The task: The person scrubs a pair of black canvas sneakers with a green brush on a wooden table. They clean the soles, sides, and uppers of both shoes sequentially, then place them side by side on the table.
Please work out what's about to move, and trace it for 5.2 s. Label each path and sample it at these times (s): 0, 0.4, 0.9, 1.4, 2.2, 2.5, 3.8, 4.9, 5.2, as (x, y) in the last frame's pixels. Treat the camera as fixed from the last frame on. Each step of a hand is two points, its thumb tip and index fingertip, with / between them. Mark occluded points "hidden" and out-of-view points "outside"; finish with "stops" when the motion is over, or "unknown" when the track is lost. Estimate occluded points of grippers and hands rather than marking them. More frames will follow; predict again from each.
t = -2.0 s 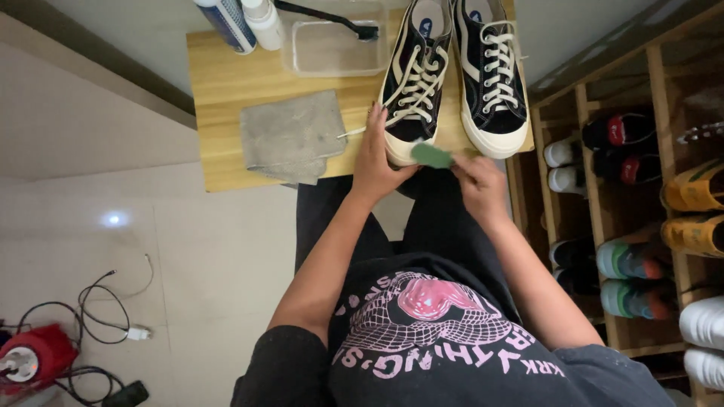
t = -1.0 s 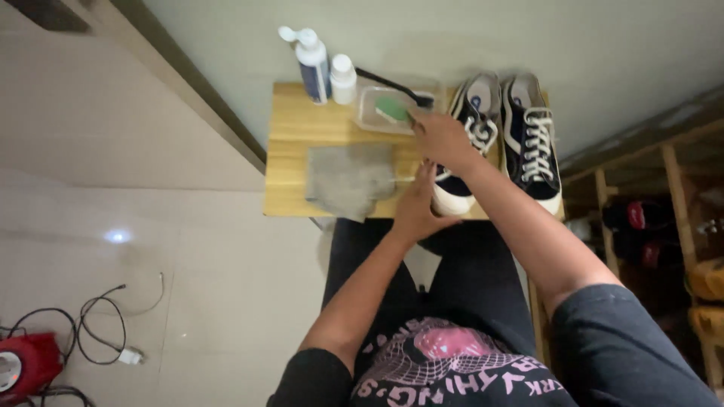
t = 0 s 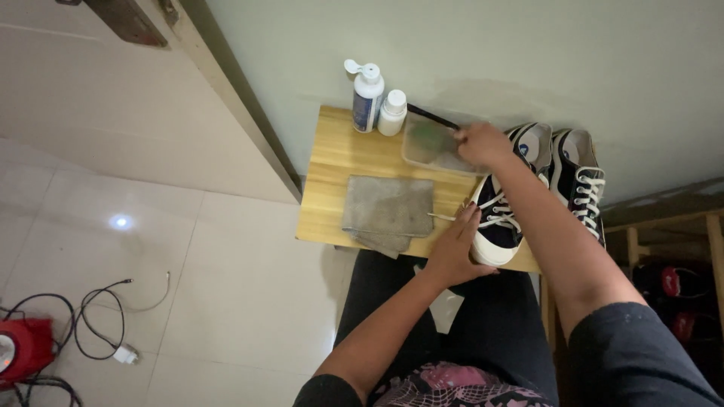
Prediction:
green scrub brush: (437, 137) (446, 154) (457, 143) (476, 163) (520, 270) (522, 272) (537, 269) (526, 281) (514, 282)
left hand: (496, 272)/(482, 211) (497, 271)/(483, 210) (497, 273)/(484, 211) (504, 277)/(488, 213) (502, 276)/(488, 215) (501, 276)/(490, 217) (503, 277)/(497, 224) (504, 277)/(502, 228) (492, 304)/(482, 284)
right hand: (456, 153)/(453, 149) (468, 161)/(460, 153) (475, 160)/(472, 153) (482, 191)/(488, 190) (520, 282)/(525, 272) (524, 282)/(528, 276) (528, 289)/(535, 279) (534, 300)/(536, 286) (522, 301)/(525, 285)

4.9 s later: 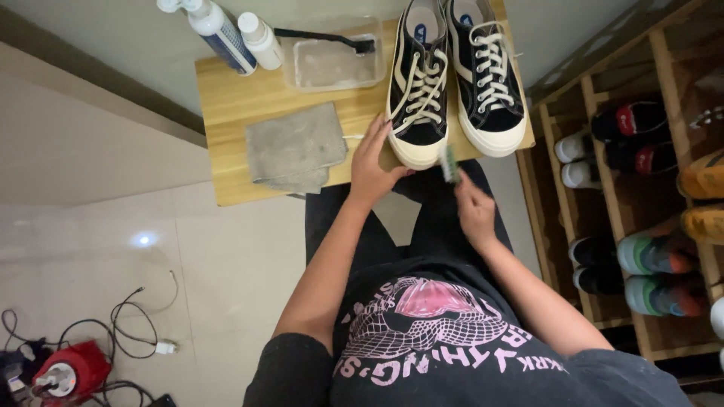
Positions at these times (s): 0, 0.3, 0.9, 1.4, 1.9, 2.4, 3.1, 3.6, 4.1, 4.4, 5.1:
green scrub brush: (451, 170) (434, 174) (376, 166) (385, 164) (386, 168) (410, 178) (378, 176) (376, 177) (377, 176) stops
left hand: (416, 173)/(395, 124) (407, 203)/(393, 187) (377, 180)/(390, 187) (386, 181)/(391, 193) (397, 186)/(402, 195) (400, 193)/(408, 201) (371, 190)/(383, 205) stops
right hand: (462, 185)/(462, 171) (446, 191)/(445, 174) (409, 184)/(397, 173) (415, 105)/(431, 97) (415, 109)/(430, 100) (415, 105)/(431, 98) (414, 97)/(396, 97) (410, 74)/(394, 74) outside (436, 1)/outside (435, 10)/(419, 6)

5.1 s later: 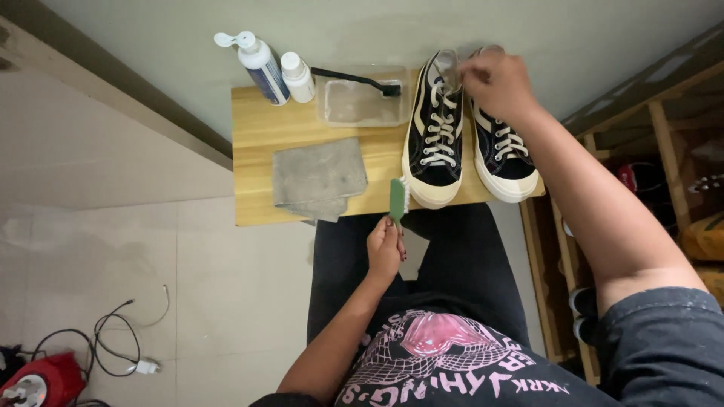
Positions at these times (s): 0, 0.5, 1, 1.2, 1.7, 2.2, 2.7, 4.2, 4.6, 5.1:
green scrub brush: (397, 206) (397, 207) (398, 196) (407, 199) (400, 203) (412, 212) (389, 185) (418, 194) (427, 199) (419, 193)
left hand: (393, 221)/(400, 235) (393, 220)/(399, 236) (407, 220)/(411, 225) (410, 224)/(415, 227) (405, 227)/(403, 221) (405, 231)/(412, 241) (389, 207)/(400, 214) (411, 218)/(415, 221) (407, 209)/(404, 223) (405, 198)/(397, 214)
right hand: (468, 67)/(454, 62) (447, 92)/(444, 82) (455, 198)/(462, 172) (450, 200)/(464, 171) (452, 203)/(471, 171) stops

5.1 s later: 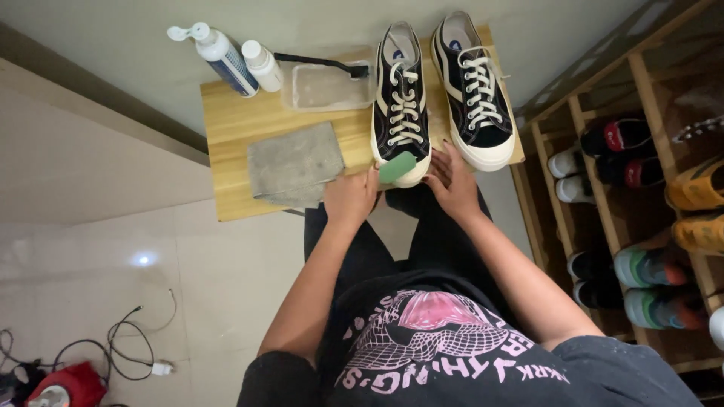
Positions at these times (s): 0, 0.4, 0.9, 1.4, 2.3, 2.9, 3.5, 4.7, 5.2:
green scrub brush: (391, 171) (385, 168) (363, 169) (376, 163) (366, 154) (365, 160) (331, 138) (332, 139) (360, 149)
left hand: (378, 178)/(372, 195) (375, 169)/(366, 192) (351, 172)/(344, 197) (363, 164)/(358, 188) (369, 170)/(362, 148) (361, 178)/(354, 154) (333, 161)/(325, 144) (332, 164)/(325, 142) (362, 167)/(351, 145)
right hand: (426, 176)/(447, 141) (425, 176)/(444, 142) (422, 175)/(440, 142) (422, 176)/(443, 141) (421, 176)/(440, 143) (421, 172)/(443, 136) (478, 68)/(497, 29) (453, 11)/outside (405, 137)/(416, 106)

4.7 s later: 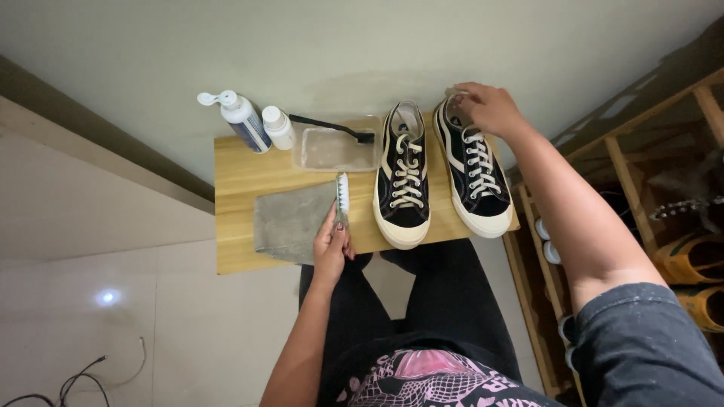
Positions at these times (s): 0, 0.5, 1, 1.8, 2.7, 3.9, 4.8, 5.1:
green scrub brush: (342, 201) (368, 213) (371, 226) (366, 219) (370, 220) (379, 216) (376, 210) (378, 233)
left hand: (341, 225)/(334, 203) (370, 230)/(360, 207) (368, 244)/(365, 223) (360, 233)/(358, 216) (367, 237)/(368, 213) (373, 232)/(375, 213) (370, 229)/(371, 210) (371, 251)/(373, 235)
right hand: (458, 99)/(455, 86) (413, 206)/(424, 178) (401, 212)/(419, 180) (401, 213)/(418, 183) (408, 212)/(423, 184) (422, 210)/(432, 188) stops

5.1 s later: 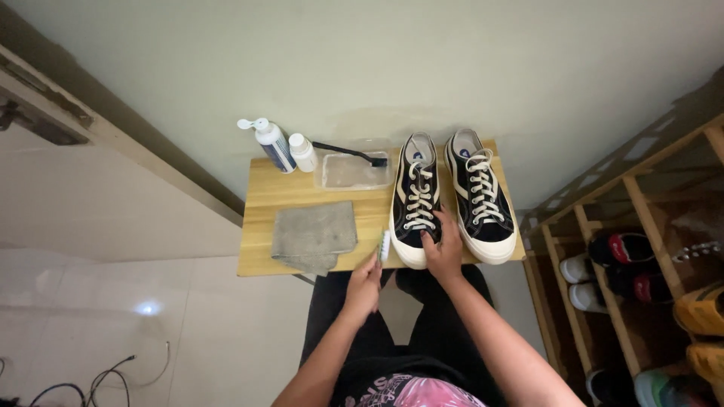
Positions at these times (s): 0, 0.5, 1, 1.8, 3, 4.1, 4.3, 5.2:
green scrub brush: (384, 250) (385, 250) (383, 230) (383, 239) (454, 295) (520, 248) (504, 250) (502, 256)
black canvas sneaker: (480, 197) (480, 197) (480, 197) (480, 197) (480, 197) (480, 197) (472, 191) (460, 205)
left hand: (376, 266)/(380, 252) (377, 269)/(378, 254) (373, 249)/(378, 232) (378, 256)/(377, 241) (448, 324)/(444, 309) (425, 267)/(424, 254) (496, 229)/(498, 214) (483, 203)/(488, 186)
right hand: (422, 232)/(434, 212) (424, 230)/(434, 211) (421, 232)/(432, 213) (422, 229)/(434, 210) (447, 316)/(448, 292) (524, 266)/(527, 252) (510, 270)/(513, 257) (510, 274)/(511, 263)

